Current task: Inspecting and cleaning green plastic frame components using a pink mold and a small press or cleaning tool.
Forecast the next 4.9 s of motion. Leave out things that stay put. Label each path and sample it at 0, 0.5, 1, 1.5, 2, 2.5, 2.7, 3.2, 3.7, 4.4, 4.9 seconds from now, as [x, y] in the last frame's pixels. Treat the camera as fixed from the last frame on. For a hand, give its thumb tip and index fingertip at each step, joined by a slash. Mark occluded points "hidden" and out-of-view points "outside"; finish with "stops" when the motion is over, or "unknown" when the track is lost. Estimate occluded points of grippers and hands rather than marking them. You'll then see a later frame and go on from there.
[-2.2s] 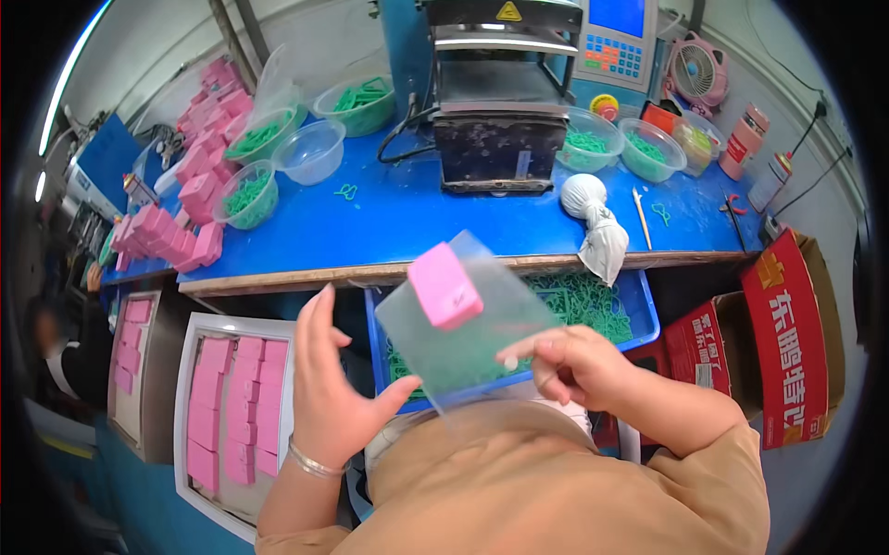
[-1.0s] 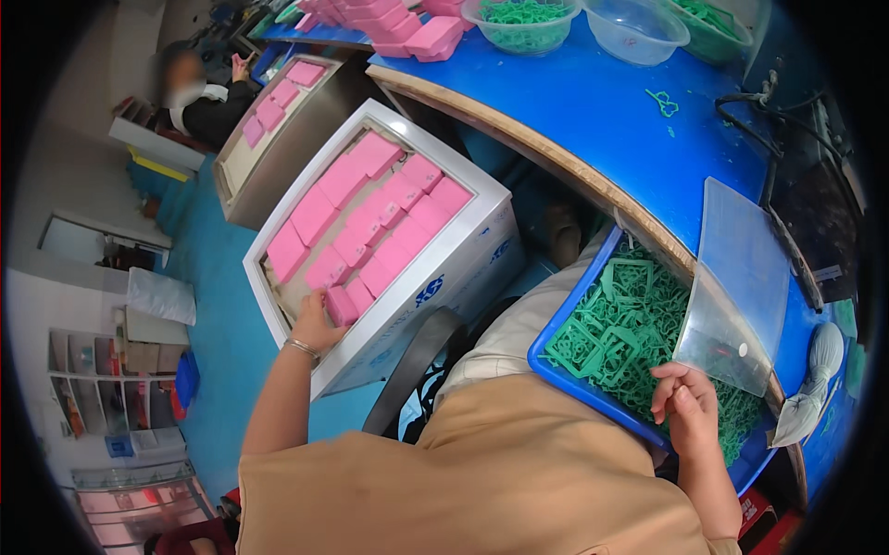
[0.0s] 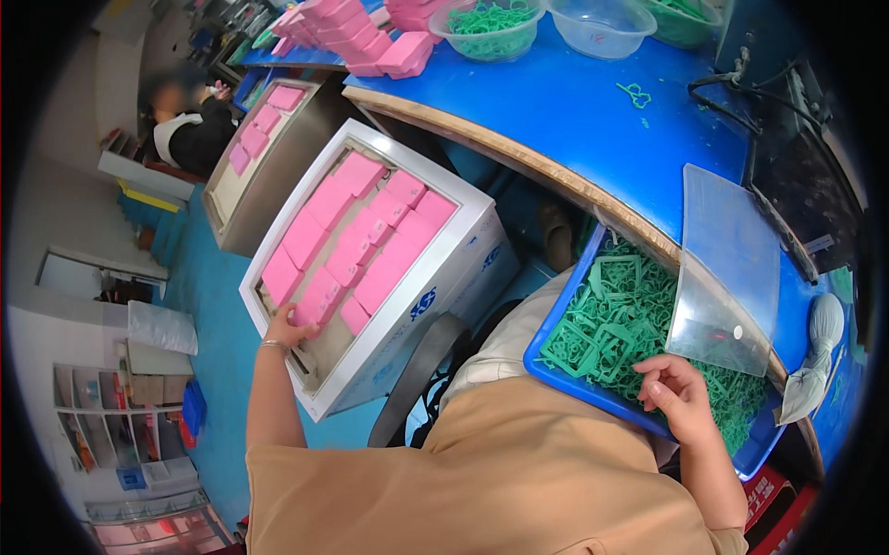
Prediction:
square pink mold: [358, 173] [358, 173] [356, 178] [354, 165] [433, 204] [717, 404] [753, 388] [764, 299] [761, 283] [756, 254] [758, 293]
green plastic frame: hidden hidden hidden hidden hidden hidden hidden [769, 276] [767, 265] [764, 256] [812, 302]
left hand: [317, 329]/[295, 306] [304, 295]/[300, 310] [352, 218]/[324, 181] [349, 189]/[324, 152] [450, 278]/[363, 91] [647, 537]/[755, 337] [693, 507]/[771, 306] [758, 241]/[755, 257] [777, 249]/[763, 240] [777, 197]/[759, 199] [720, 369]/[765, 317]
right hand: [648, 385]/[638, 368] [640, 391]/[643, 373] [661, 368]/[661, 364] [672, 355]/[669, 356] [624, 442]/[649, 369] [669, 515]/[804, 337] [711, 480]/[820, 314] [826, 356]/[794, 252] [763, 303]/[788, 263] [757, 306]/[773, 303] [823, 343]/[811, 353]

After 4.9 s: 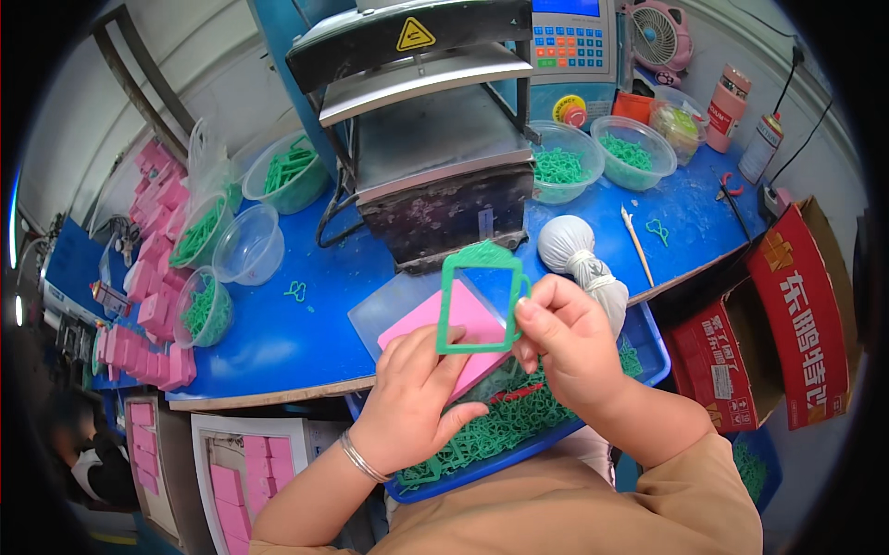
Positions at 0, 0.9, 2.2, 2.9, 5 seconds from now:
square pink mold: [447, 340] [443, 345] [439, 379] [441, 404] [487, 452]
left hand: [480, 405]/[471, 344] [238, 179]/[242, 177] [397, 379]/[380, 329] [444, 428]/[430, 378] [482, 471]/[450, 465]
right hand: [527, 304]/[532, 316] [486, 411]/[475, 334] [471, 416]/[449, 349] [473, 421]/[462, 374] [504, 475]/[504, 428]

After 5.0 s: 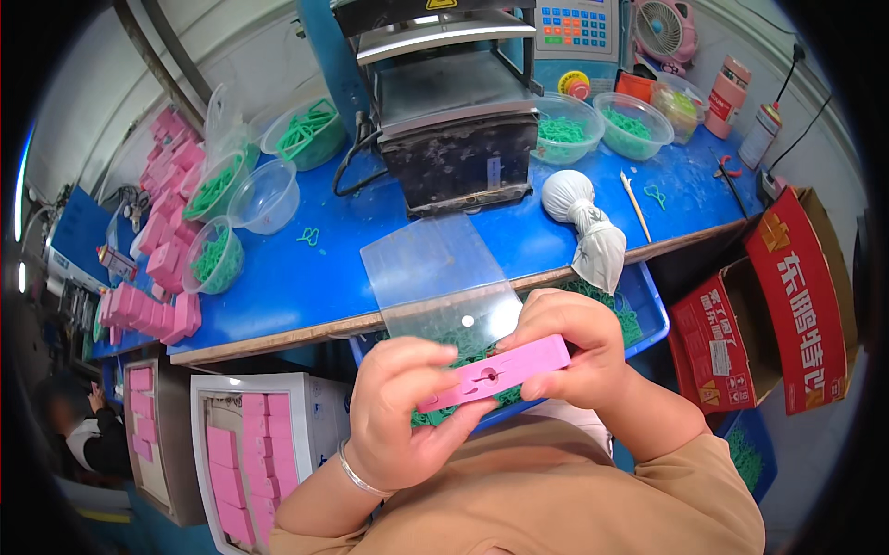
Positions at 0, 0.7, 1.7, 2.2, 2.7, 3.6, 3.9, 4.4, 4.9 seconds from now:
clear plastic plate: [442, 289] [442, 289] [442, 289] [454, 327] [468, 364] [484, 293] [480, 158] [451, 105] [457, 105]
square pink mold: [492, 373] [510, 352] [423, 275] [439, 323] [479, 401] [475, 213] [461, 92] [449, 88] [449, 88]
left hand: [487, 396]/[455, 380] [497, 387]/[480, 368] [392, 261]/[364, 231] [434, 395]/[421, 291] [443, 430]/[464, 422] [374, 352]/[340, 291] [404, 334]/[371, 283] unknown
right hand: [509, 401]/[509, 349] [518, 371]/[516, 328] [550, 289]/[542, 310] [503, 375]/[469, 371] [521, 442]/[479, 418] [579, 356]/[494, 314] [558, 159]/[484, 150] [516, 92]/[495, 124] [501, 100]/[480, 135]

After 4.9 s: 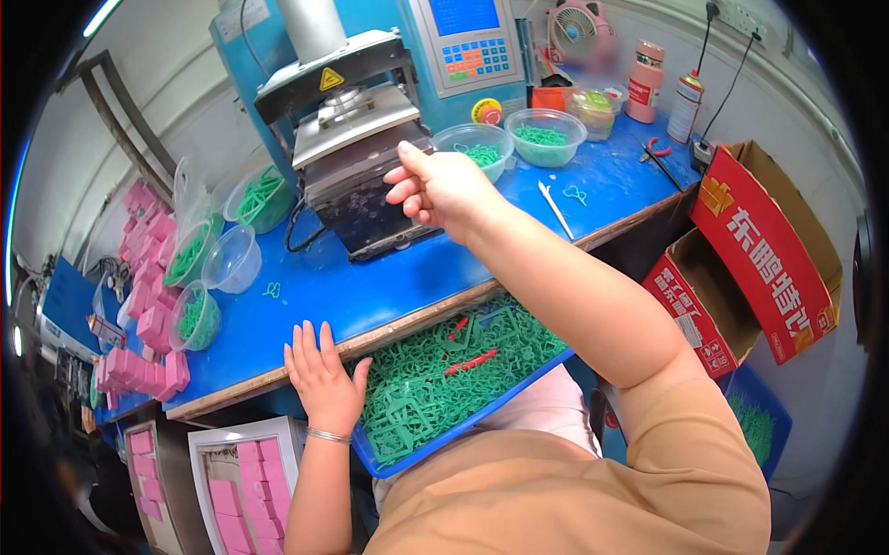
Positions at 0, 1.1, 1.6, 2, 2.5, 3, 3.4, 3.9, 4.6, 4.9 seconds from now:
square pink mold: [224, 497] [224, 497] [227, 496] [230, 488] [325, 447] [407, 386] [408, 405] [340, 347] [343, 322] [347, 325]
green plastic frame: hidden hidden hidden hidden hidden hidden hidden [323, 342] [328, 324] [331, 324]
right hand: [403, 147]/[392, 181] [394, 274]/[421, 273] [402, 275]/[425, 278] [402, 278]/[421, 282] [355, 472]/[341, 383] [408, 440]/[395, 336] [420, 424]/[399, 335] [375, 356]/[365, 300] [363, 332]/[339, 311] [362, 335]/[357, 324]

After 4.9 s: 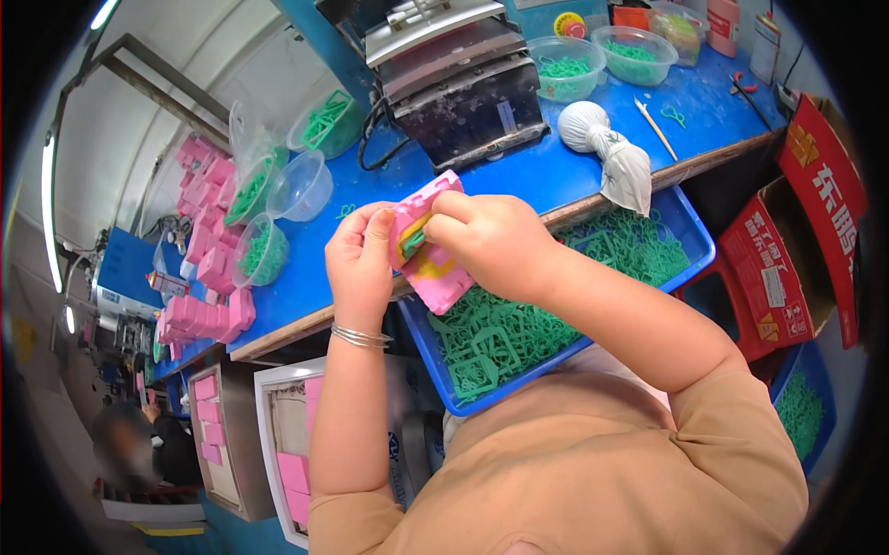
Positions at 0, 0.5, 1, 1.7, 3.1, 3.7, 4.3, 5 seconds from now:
square pink mold: [432, 243] [418, 231] [470, 200] [462, 207] [480, 318] [480, 303] [467, 310] [487, 323]
green plastic frame: [414, 241] [440, 239] [478, 180] [216, 178] hidden hidden hidden hidden
left hand: [385, 209]/[396, 211] [344, 192]/[362, 193] [491, 262]/[475, 205] [212, 187]/[199, 184] [507, 359]/[462, 312] [489, 326]/[454, 291] [483, 342]/[442, 297] [496, 375]/[486, 320]
right hand: [450, 252]/[445, 239] [475, 264]/[476, 253] [530, 180]/[529, 190] [490, 243]/[497, 205] [519, 323]/[523, 278] [499, 312]/[502, 269] [506, 317]/[503, 270] [529, 357]/[511, 315]

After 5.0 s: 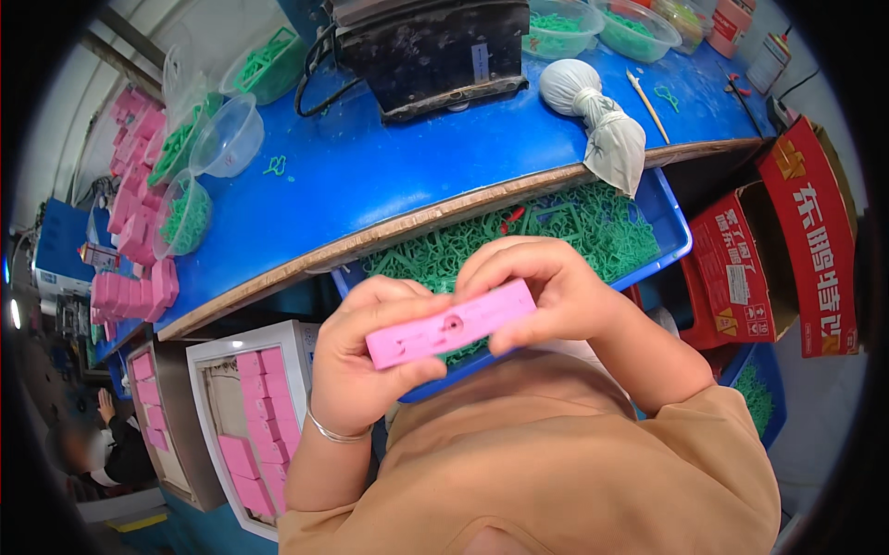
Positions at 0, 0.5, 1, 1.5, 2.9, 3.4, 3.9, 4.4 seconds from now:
clear plastic plate: hidden hidden hidden hidden [483, 296] [492, 257] [490, 313] [491, 62]
square pink mold: [451, 325] [461, 321] [473, 325] [473, 284] [412, 160] [466, 306] [458, 294] outside
left hand: [456, 380]/[443, 311] [453, 356]/[435, 323] [463, 359]/[447, 351] [461, 337]/[451, 281] [433, 231]/[395, 130] [487, 346]/[508, 285] [492, 368]/[477, 289] [424, 222]/[363, 148]
right hand: [497, 358]/[475, 306] [477, 336]/[475, 288] [490, 341]/[475, 298] [477, 319]/[458, 271] [551, 342]/[479, 302] [534, 380]/[502, 377] [532, 400]/[490, 380] [640, 68]/[509, 49]

